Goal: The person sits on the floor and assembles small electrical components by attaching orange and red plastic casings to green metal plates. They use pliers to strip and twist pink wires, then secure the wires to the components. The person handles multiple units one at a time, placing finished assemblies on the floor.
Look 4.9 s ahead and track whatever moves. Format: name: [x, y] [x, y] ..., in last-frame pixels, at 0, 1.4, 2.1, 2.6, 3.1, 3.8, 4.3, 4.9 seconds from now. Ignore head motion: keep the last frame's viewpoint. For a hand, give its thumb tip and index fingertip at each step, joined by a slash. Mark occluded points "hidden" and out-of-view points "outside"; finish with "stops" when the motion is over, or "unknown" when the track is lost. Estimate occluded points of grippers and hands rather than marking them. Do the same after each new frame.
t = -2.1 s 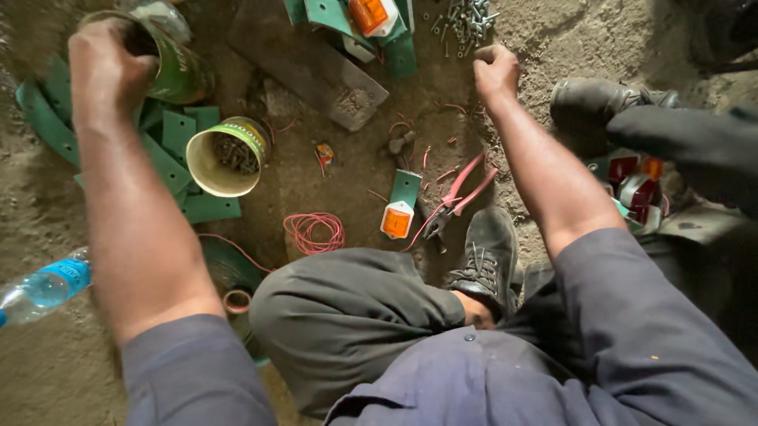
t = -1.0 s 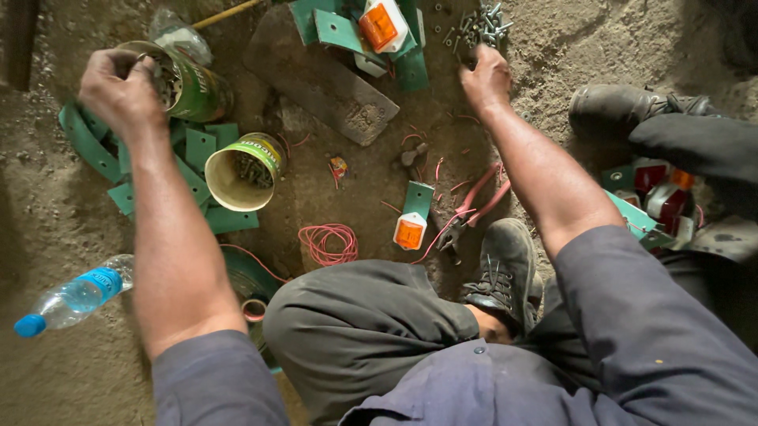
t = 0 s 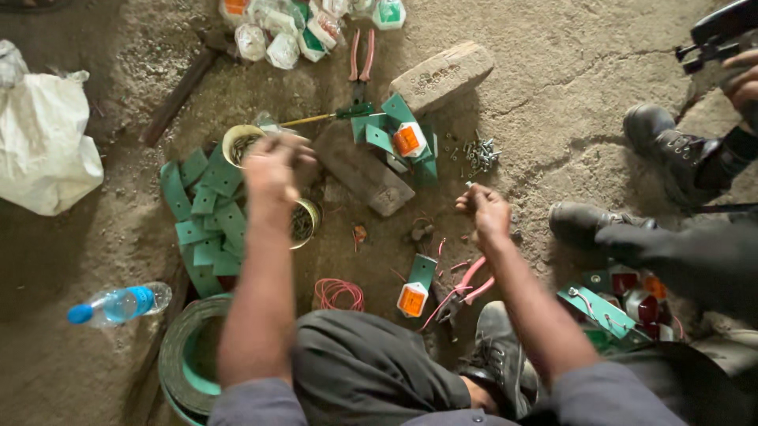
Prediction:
orange light on green plate: [416, 288] [416, 288] [416, 288] [416, 288] [407, 281] [425, 268] [442, 262] [459, 256]
small silver bolt: [470, 186] [470, 246] hidden hidden hidden hidden hidden hidden
left hand: [292, 135]/[294, 138] [463, 253]/[463, 246] [458, 264]/[467, 244] [450, 261]/[449, 240] [407, 228]/[419, 218] [441, 248]/[444, 244] [462, 236]/[449, 225] [476, 241]/[476, 228]
right hand: [474, 185]/[468, 188] [495, 258]/[489, 237] [497, 246]/[469, 234] [453, 245]/[443, 240] [418, 260]/[429, 255] [455, 252]/[450, 251] [469, 241]/[464, 240] [542, 224]/[535, 216]

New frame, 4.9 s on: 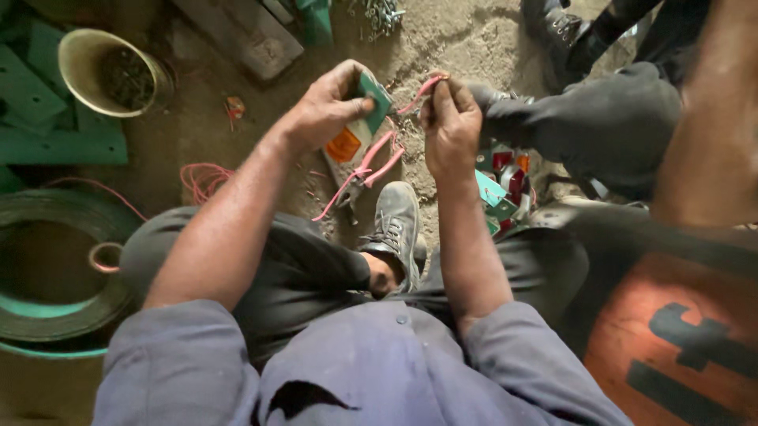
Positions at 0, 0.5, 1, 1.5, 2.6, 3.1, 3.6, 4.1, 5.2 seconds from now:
orange light on green plate: [355, 124] [375, 126] [380, 121] [381, 99] [385, 75] [408, 104] [406, 55] outside [427, 50]
small silver bolt: hidden [381, 101] [380, 101] hidden [368, 90] [362, 95] [351, 78] [338, 58] [356, 90]
left hand: [374, 106]/[375, 91] [367, 115]/[372, 97] [368, 113]/[373, 96] [372, 110]/[373, 90] [360, 110]/[361, 91] [351, 114]/[353, 87] [341, 88]/[337, 70] [327, 71]/[327, 55] [337, 99]/[346, 85]
right hand: [442, 86]/[436, 77] [401, 105]/[402, 93] [385, 109]/[384, 97] [379, 123]/[373, 107] [376, 99]/[371, 89] [371, 116]/[367, 92] [362, 117]/[359, 96] [379, 59]/[379, 49] [369, 102]/[367, 87]

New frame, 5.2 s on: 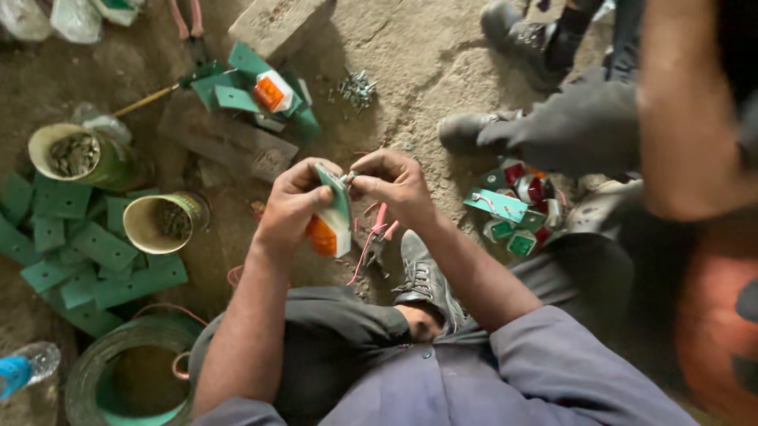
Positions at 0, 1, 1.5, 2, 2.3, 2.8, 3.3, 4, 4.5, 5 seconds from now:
orange light on green plate: [332, 213] [341, 229] stops
small silver bolt: [347, 178] [363, 198] hidden hidden hidden hidden hidden hidden hidden hidden
left hand: [332, 192]/[337, 176] [345, 207]/[347, 174] [343, 203]/[343, 175] [347, 201]/[347, 175] [348, 201]/[347, 174] [351, 198]/[352, 172] [349, 203]/[350, 180] [348, 207]/[344, 181] [350, 204]/[348, 179] [351, 200]/[350, 175]
right hand: [361, 182]/[357, 170] [375, 205]/[367, 191] [366, 193]/[358, 190] [373, 195]/[364, 188] [368, 192]/[361, 187] [368, 173]/[363, 186] [363, 220]/[368, 189] [371, 206]/[366, 208] [376, 188]/[371, 186] [364, 191]/[355, 185]

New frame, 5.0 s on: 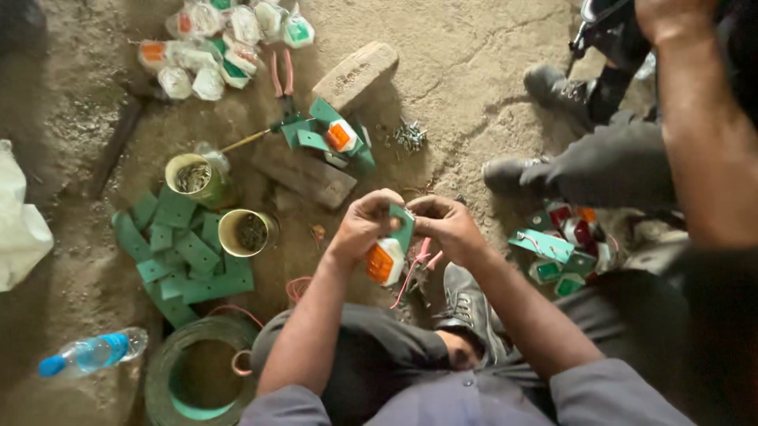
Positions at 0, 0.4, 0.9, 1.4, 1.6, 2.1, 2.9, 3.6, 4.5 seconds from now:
orange light on green plate: [390, 247] [388, 240] [377, 236] [373, 231] [376, 227] [373, 226] [371, 216] [385, 233] [391, 238]
left hand: [401, 221]/[402, 199] [394, 213]/[396, 204] [379, 208]/[382, 194] [369, 208]/[371, 195] [373, 207]/[374, 194] [370, 210]/[372, 196] [373, 192]/[375, 180] [397, 212]/[399, 203] [403, 217]/[405, 208]
right hand: [413, 213]/[405, 209] [406, 213]/[399, 209] [473, 146]/[468, 135] unknown

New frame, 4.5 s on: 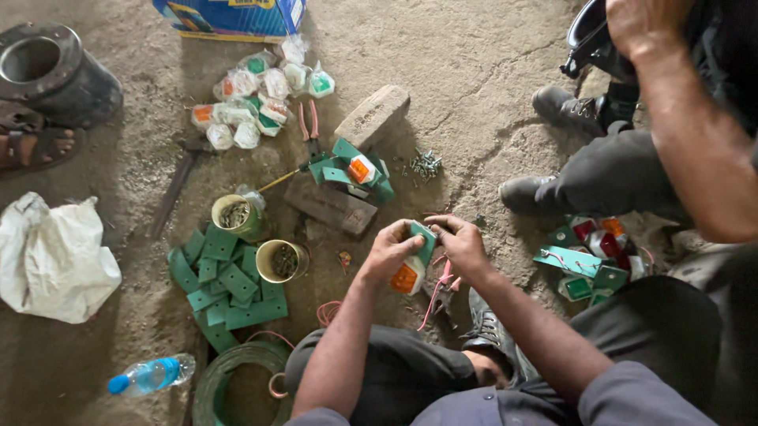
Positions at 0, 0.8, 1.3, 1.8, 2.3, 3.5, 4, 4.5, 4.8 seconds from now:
orange light on green plate: [412, 260] [412, 258] [413, 259] [412, 259] [404, 257] [475, 296] [634, 264] [590, 247] [568, 236]
left hand: [422, 239]/[424, 231] [418, 232]/[421, 216] [415, 230]/[419, 209] [413, 231]/[416, 208] [403, 232]/[404, 206] [438, 277]/[445, 245] [407, 253]/[404, 230] [392, 258]/[387, 239] [384, 267]/[377, 250]
right hand: [433, 229]/[426, 223] [435, 228]/[428, 223] [432, 232]/[428, 223] [431, 224]/[427, 222] [425, 236]/[426, 245] [483, 279]/[480, 272] [675, 275]/[676, 263] [609, 248]/[611, 249] [608, 244]/[616, 240]

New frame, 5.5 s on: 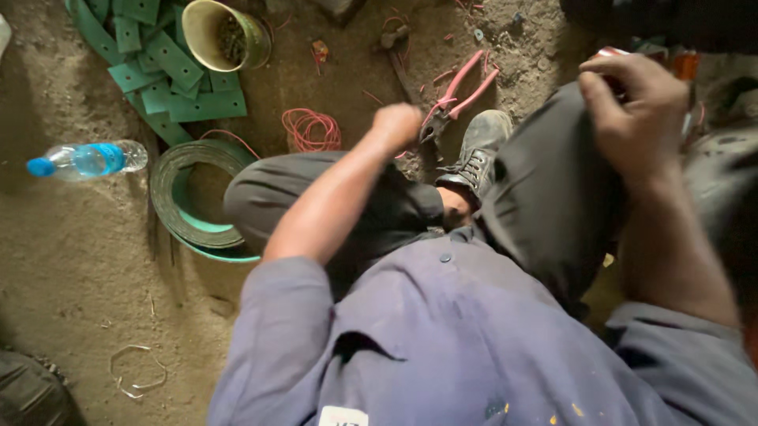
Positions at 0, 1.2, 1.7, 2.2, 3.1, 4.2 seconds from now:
green light on green plate: hidden hidden hidden hidden outside [345, 55]
left hand: [411, 126]/[409, 125] [382, 26]/[354, 6] [388, 34]/[363, 16] [395, 36]/[374, 16] [353, 7]/outside outside
right hand: [600, 76]/[599, 70] outside outside outside outside outside

